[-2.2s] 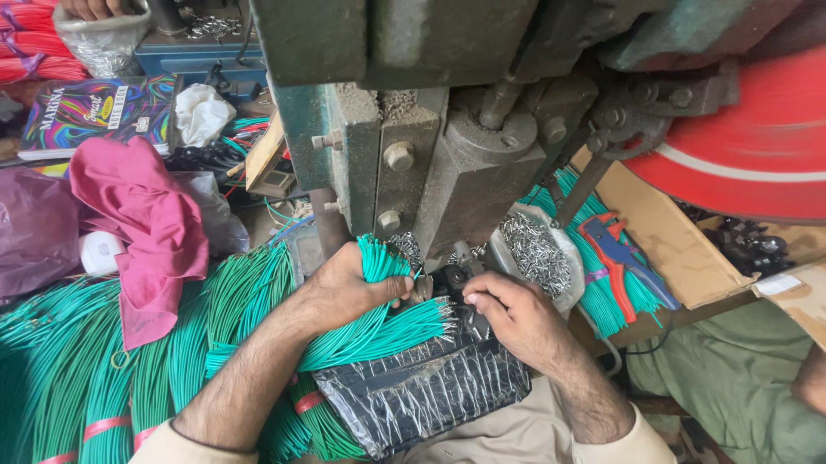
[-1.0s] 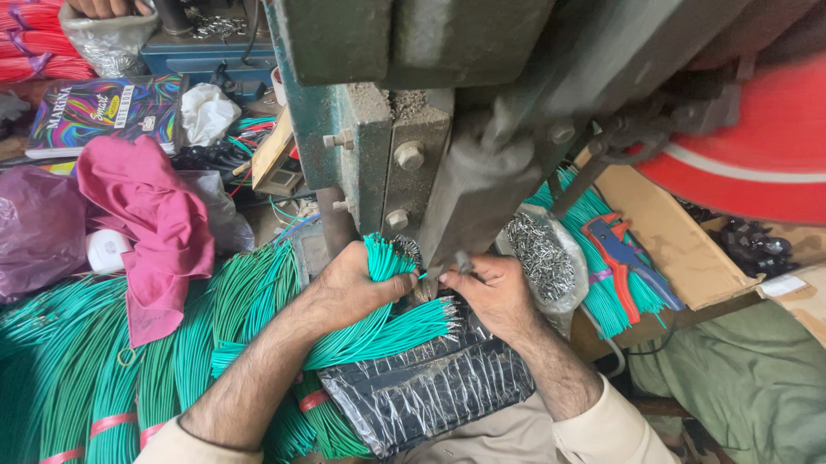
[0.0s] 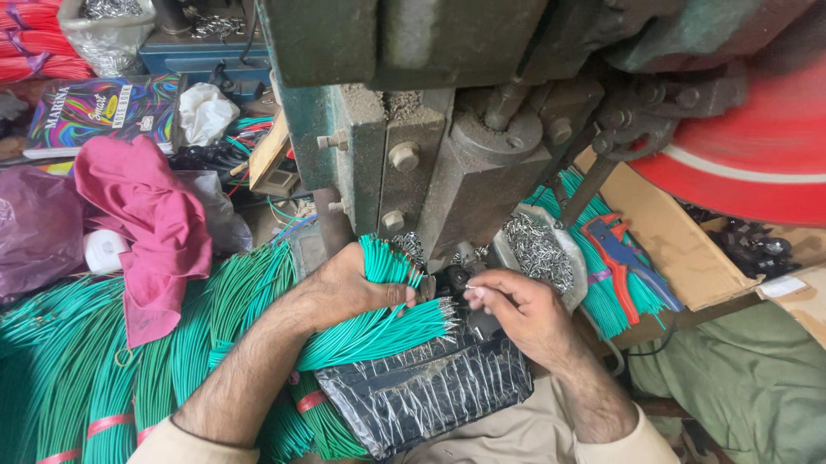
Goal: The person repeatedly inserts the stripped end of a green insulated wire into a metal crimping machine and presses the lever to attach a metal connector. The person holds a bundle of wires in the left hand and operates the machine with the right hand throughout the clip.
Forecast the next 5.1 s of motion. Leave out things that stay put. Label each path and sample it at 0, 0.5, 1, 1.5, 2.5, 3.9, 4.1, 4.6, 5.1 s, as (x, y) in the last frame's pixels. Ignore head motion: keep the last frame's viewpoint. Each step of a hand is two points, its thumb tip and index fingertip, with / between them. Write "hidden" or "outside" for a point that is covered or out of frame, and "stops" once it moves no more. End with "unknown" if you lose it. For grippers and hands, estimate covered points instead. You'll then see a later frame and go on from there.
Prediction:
left hand: (413, 298)/(413, 290) (405, 288)/(402, 287) (400, 287)/(400, 282) (410, 293)/(406, 289) (406, 287)/(403, 289) (408, 295)/(404, 294) (408, 294)/(407, 290) (410, 296)/(409, 293) (407, 286)/(404, 281)
right hand: (482, 294)/(475, 290) (444, 279)/(440, 274) (442, 284)/(437, 275) (485, 327)/(481, 316) (440, 277)/(438, 275) (503, 323)/(491, 312) (515, 310)/(504, 302) (498, 306)/(495, 300) (446, 277)/(442, 274)

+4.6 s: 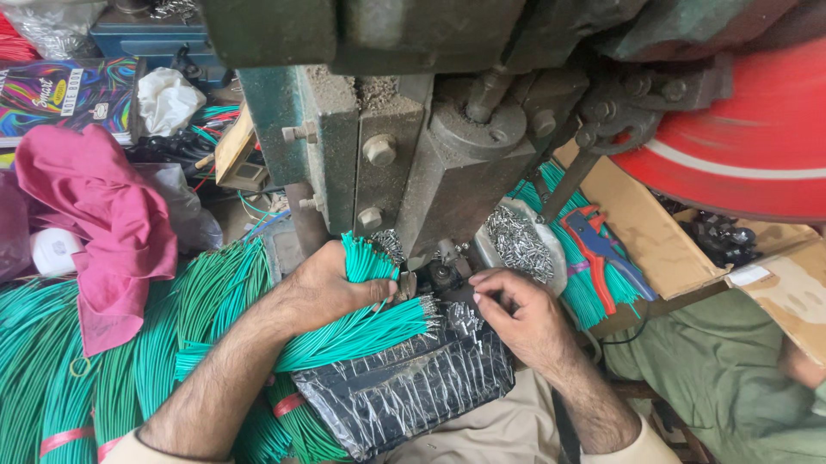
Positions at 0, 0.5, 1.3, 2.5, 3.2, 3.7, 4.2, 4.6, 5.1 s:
right hand: (479, 300)/(476, 293) (427, 272)/(422, 269) (464, 303)/(461, 293) (423, 272)/(420, 271) (453, 306)/(460, 297) (433, 272)/(428, 265) (424, 271)/(420, 269) (455, 300)/(450, 290) (461, 276)/(452, 270)

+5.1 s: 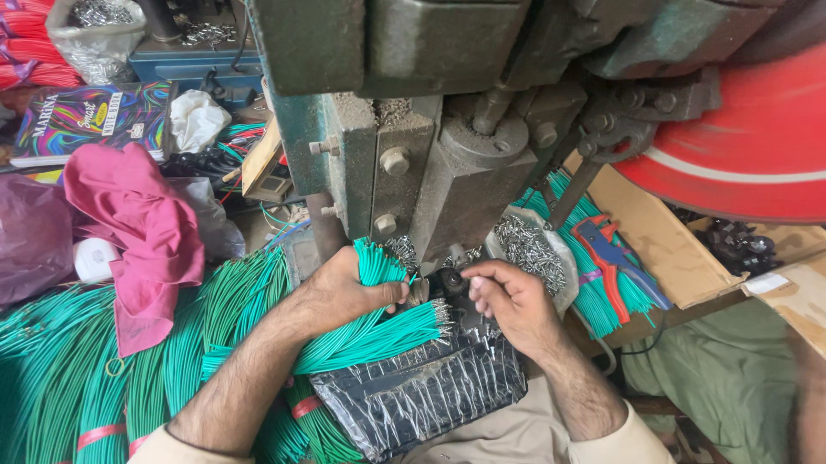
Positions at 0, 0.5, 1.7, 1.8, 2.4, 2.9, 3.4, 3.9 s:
right hand: (474, 285)/(464, 279) (434, 279)/(430, 277) (440, 278)/(436, 273) (436, 280)/(432, 276) (435, 282)/(431, 279) (482, 318)/(487, 308) (448, 281)/(439, 273) (434, 280)/(433, 280)

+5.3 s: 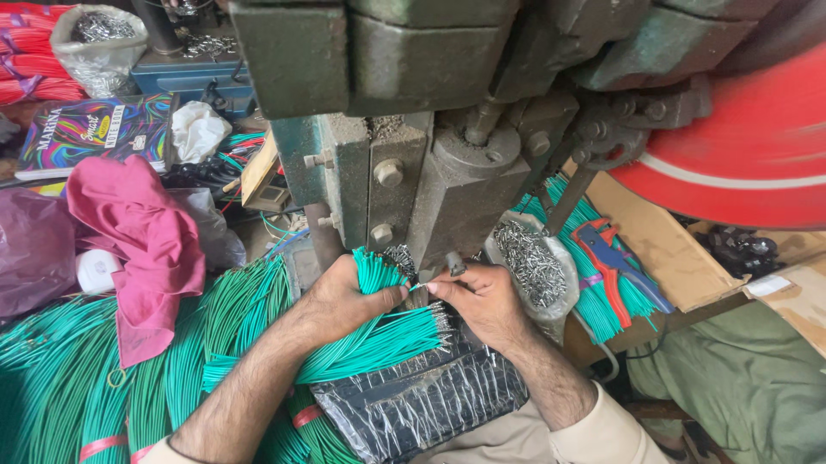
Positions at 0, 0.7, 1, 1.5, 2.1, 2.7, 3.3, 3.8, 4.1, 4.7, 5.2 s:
right hand: (434, 288)/(430, 284) (477, 327)/(479, 315) (465, 291)/(458, 284) (435, 288)/(430, 283) (491, 337)/(491, 326) (459, 290)/(449, 282) (442, 284)/(438, 282) (435, 288)/(432, 284) (469, 313)/(458, 305) (491, 313)/(484, 303) (439, 286)/(433, 282)

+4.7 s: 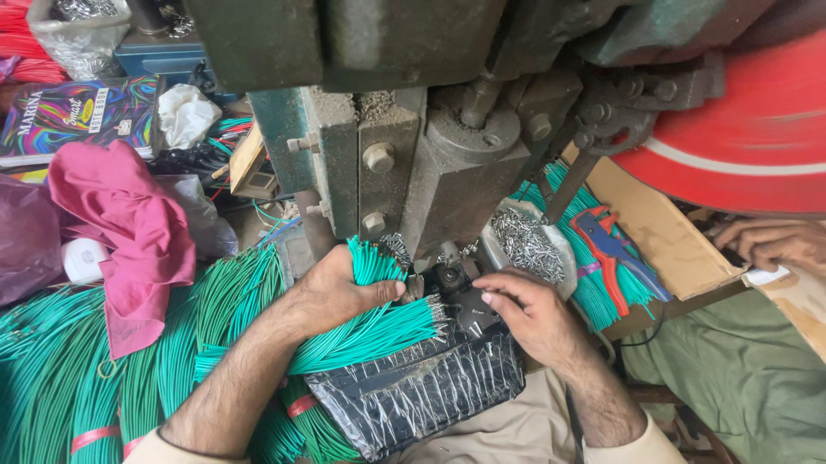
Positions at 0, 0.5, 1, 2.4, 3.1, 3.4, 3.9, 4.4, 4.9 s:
right hand: (487, 302)/(481, 292) (435, 274)/(430, 270) (431, 280)/(427, 277) (431, 273)/(428, 270) (440, 291)/(434, 284) (483, 330)/(480, 318) (461, 274)/(449, 268) (434, 273)/(430, 271) (431, 277)/(430, 274)

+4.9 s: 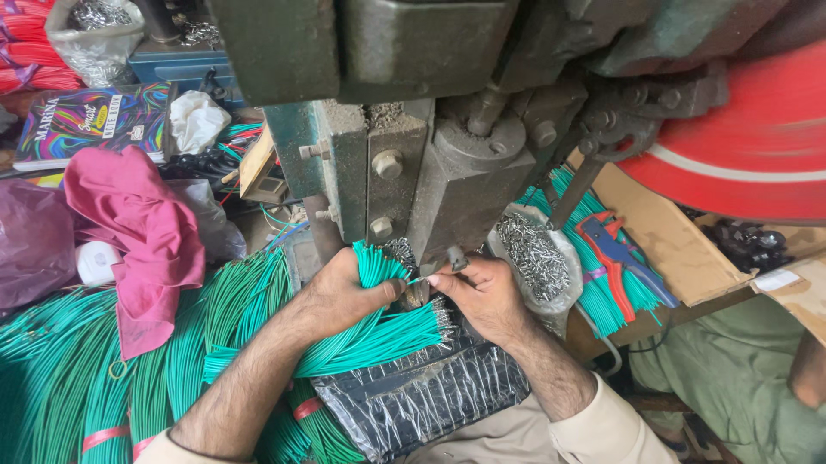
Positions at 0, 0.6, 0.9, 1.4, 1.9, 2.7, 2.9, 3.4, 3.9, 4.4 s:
left hand: (396, 289)/(396, 281) (404, 296)/(399, 292) (403, 294)/(400, 300) (400, 288)/(398, 294) (402, 291)/(395, 296) (400, 287)/(397, 285) (401, 286)/(396, 286) (403, 300)/(401, 292) stops
right hand: (436, 281)/(435, 278) (483, 312)/(480, 301) (462, 277)/(452, 271) (438, 281)/(437, 279) (476, 324)/(471, 317) (440, 281)/(434, 274) (435, 280)/(431, 276) (464, 288)/(456, 280) (535, 261)/(529, 255) (491, 327)/(482, 318)

